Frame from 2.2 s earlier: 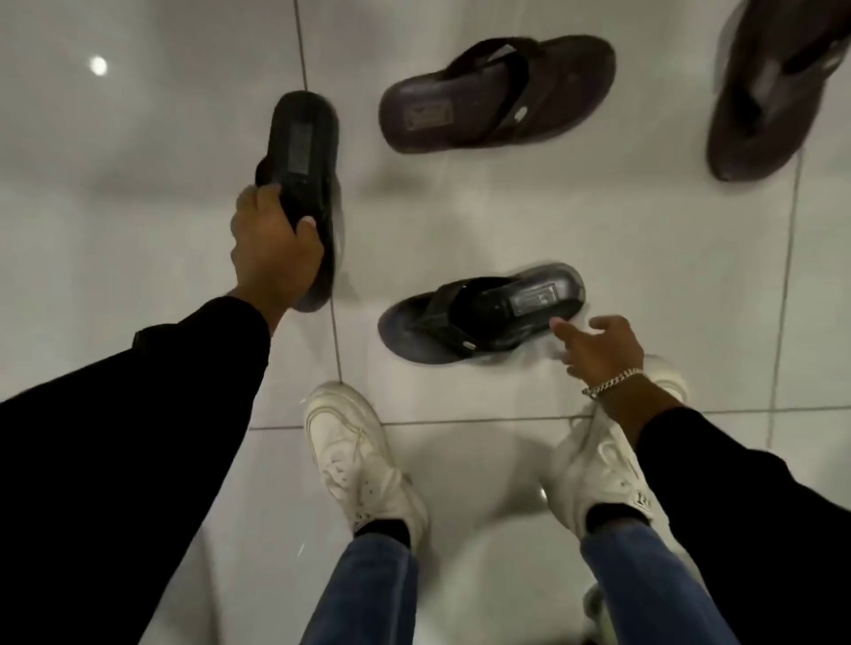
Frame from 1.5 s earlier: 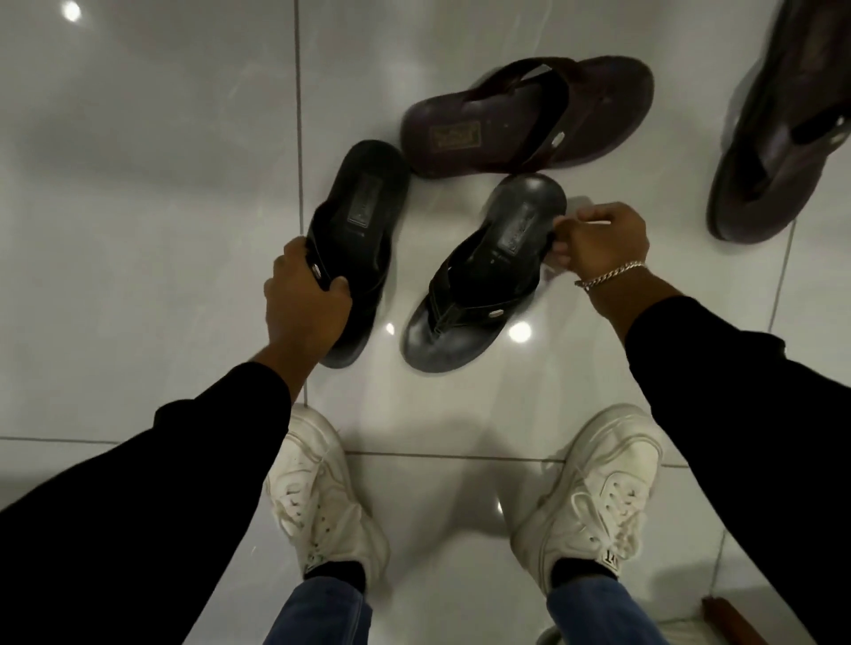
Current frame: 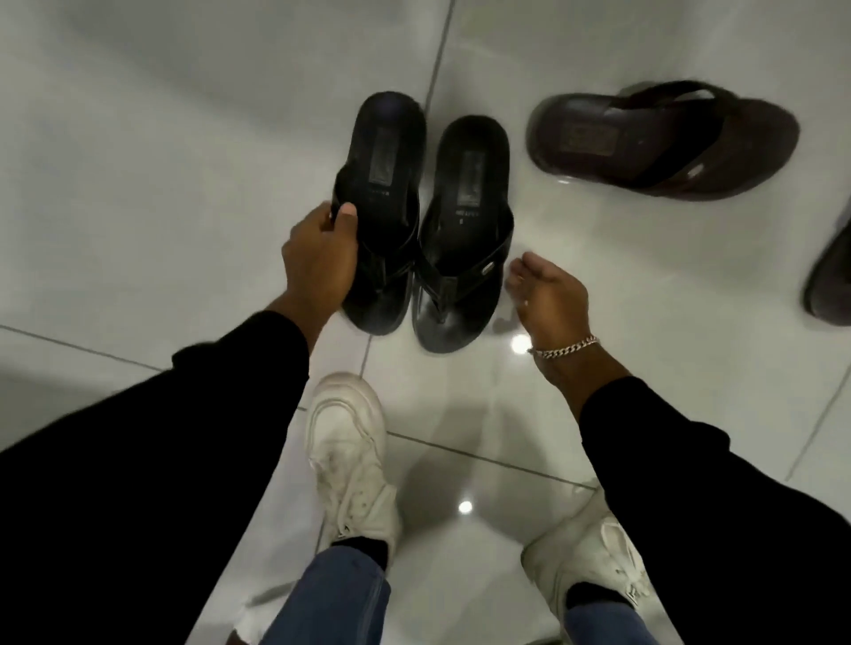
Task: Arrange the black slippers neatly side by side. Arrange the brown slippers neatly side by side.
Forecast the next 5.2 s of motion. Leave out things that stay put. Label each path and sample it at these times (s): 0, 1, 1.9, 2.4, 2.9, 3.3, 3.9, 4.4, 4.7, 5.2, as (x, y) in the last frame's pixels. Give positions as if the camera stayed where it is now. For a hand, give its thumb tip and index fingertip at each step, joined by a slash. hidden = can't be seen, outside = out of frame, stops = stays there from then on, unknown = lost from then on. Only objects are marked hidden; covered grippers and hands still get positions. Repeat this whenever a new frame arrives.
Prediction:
black slipper: (380, 213) (280, 75) (460, 188) stops
black slipper: (464, 234) (378, 114) stops
brown slipper: (664, 142) (664, 142) (664, 142) (688, 173) (687, 230) (686, 221) (821, 214) (830, 198) (830, 198) outside
brown slipper: (832, 273) (832, 273) (832, 273) outside (846, 215) (802, 228) outside outside outside outside
left hand: (347, 206)/(356, 223) (275, 80)/(263, 58) (620, 199)/(619, 157) (746, 217)/(775, 154) (681, 285)/(749, 234) (709, 242)/(670, 186) (836, 224)/(824, 169) (797, 202)/(754, 166) (712, 216)/(677, 184) (824, 227)/(802, 215)
right hand: (516, 281)/(518, 258) (412, 206)/(428, 165) (752, 248)/(759, 214) outside (821, 301)/(816, 246) (811, 254)/(812, 249) outside outside outside outside

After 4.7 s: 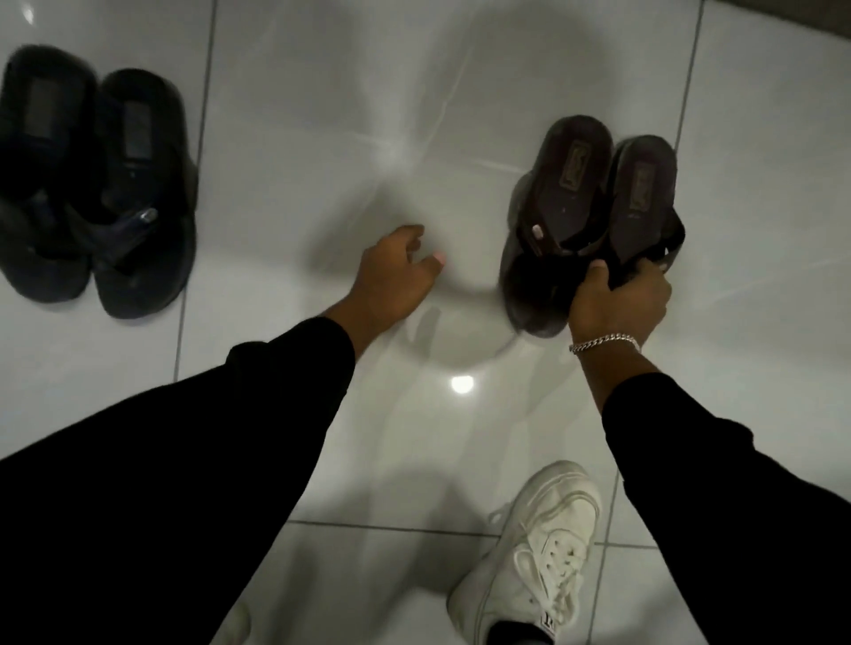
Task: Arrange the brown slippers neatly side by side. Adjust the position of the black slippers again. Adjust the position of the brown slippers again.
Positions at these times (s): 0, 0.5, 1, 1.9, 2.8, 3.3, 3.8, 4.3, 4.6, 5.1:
black slipper: (43, 173) (43, 173) (43, 173) (43, 173) (43, 173) outside (21, 85) (5, 41) (39, 40) hidden
black slipper: (141, 194) (141, 194) (141, 194) (141, 194) (141, 194) (141, 194) (156, 136) (112, 88) (143, 84) hidden
brown slipper: (556, 225) (566, 231) (610, 227) (703, 264) stops
brown slipper: (637, 237) (639, 245) (680, 241) (765, 273) stops
left hand: (443, 256)/(422, 230) (550, 253)/(539, 244) (595, 241)/(584, 238) (673, 316)/(672, 293) (432, 273)/(435, 246) (15, 217)/outside (60, 123)/(17, 79) (54, 113)/(26, 71) (308, 172)/(311, 136) (693, 306)/(658, 253)
right hand: (603, 261)/(634, 261) (646, 271)/(642, 298) (695, 267)/(682, 281) (781, 294)/(762, 319) (542, 285)/(555, 275) (142, 285)/(200, 210) (171, 217)/(180, 119) (174, 189)/(193, 97) (410, 211)/(421, 183) (824, 287)/outside

